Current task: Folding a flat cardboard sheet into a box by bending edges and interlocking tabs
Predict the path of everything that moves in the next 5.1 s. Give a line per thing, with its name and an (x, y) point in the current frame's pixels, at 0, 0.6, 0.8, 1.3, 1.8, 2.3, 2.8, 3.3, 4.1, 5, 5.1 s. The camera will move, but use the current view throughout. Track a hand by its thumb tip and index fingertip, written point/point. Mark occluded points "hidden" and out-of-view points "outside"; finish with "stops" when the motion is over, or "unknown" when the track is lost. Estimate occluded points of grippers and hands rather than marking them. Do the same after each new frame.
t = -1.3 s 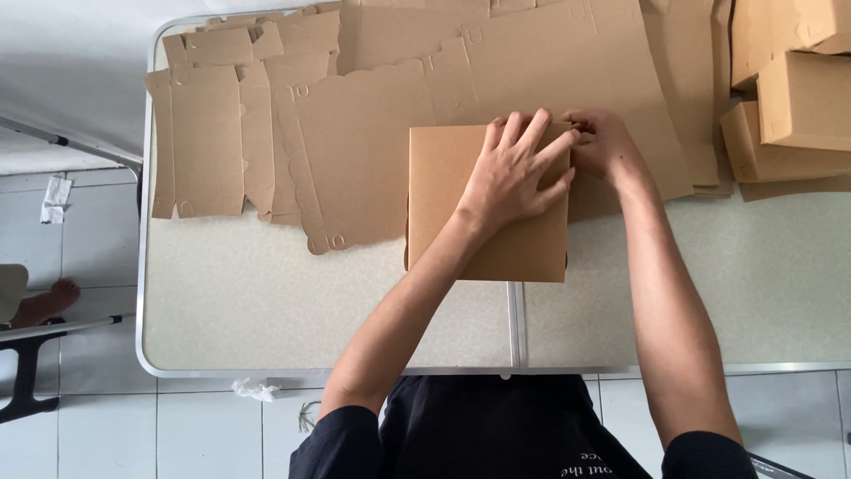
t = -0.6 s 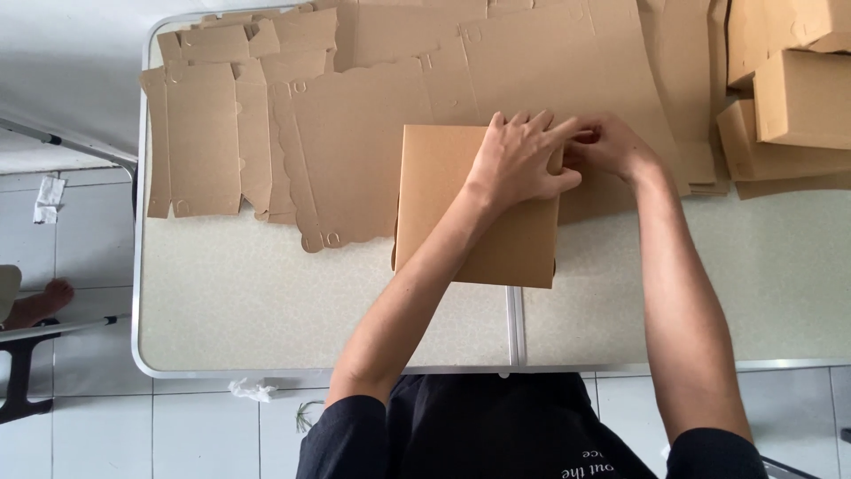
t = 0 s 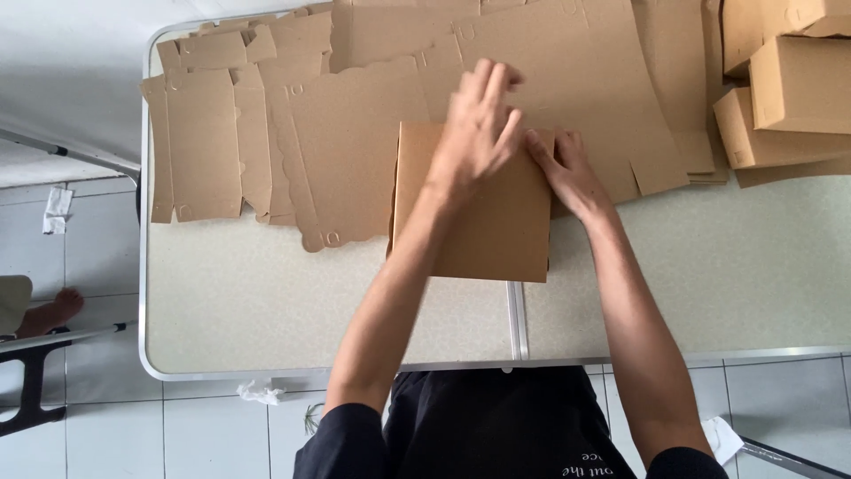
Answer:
brown cardboard box with scalloped lid: (473, 202) (493, 197) (485, 183) (482, 171) (474, 172) (484, 203) (473, 191) (482, 188) (446, 207) (501, 182) (500, 162)
left hand: (511, 116)/(515, 90) (409, 167)/(386, 147) (375, 188)/(368, 119) (385, 187)/(393, 123) (373, 187)/(358, 110) (390, 218)/(367, 164) (377, 281)/(372, 174) (404, 251)/(411, 206) (537, 307)/(509, 209) (425, 241)/(394, 131) (428, 219)/(413, 145)
right hand: (531, 132)/(537, 147) (526, 169)/(560, 107) (544, 244)/(620, 91) (580, 181)/(568, 128) (571, 174)/(567, 106) (577, 210)/(581, 141) (594, 250)/(590, 163) (632, 204)/(584, 158) (533, 257)/(513, 216) (568, 255)/(558, 201) (548, 224)/(551, 163)

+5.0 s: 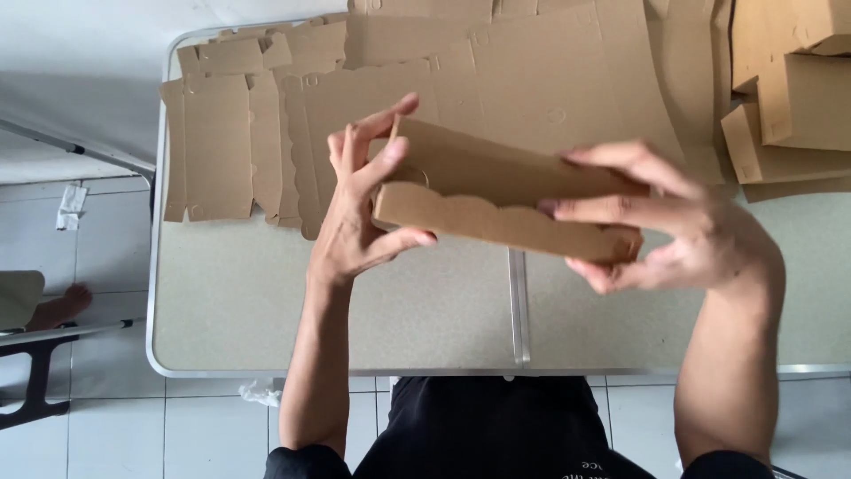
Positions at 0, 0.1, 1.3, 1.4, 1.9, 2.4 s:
brown cardboard box with scalloped lid: (508, 190) (507, 172) (492, 166) (485, 163) (517, 165) (507, 156)
left hand: (433, 247)/(405, 139) (436, 225)/(423, 153) (389, 182)/(415, 149) (371, 177)/(394, 139) (448, 227)/(418, 140) (416, 207)/(401, 156)
right hand: (573, 265)/(564, 211) (554, 233)/(557, 173) (503, 212)/(516, 155) (504, 213)/(528, 149) (578, 223)/(626, 43) (541, 195)/(561, 143)

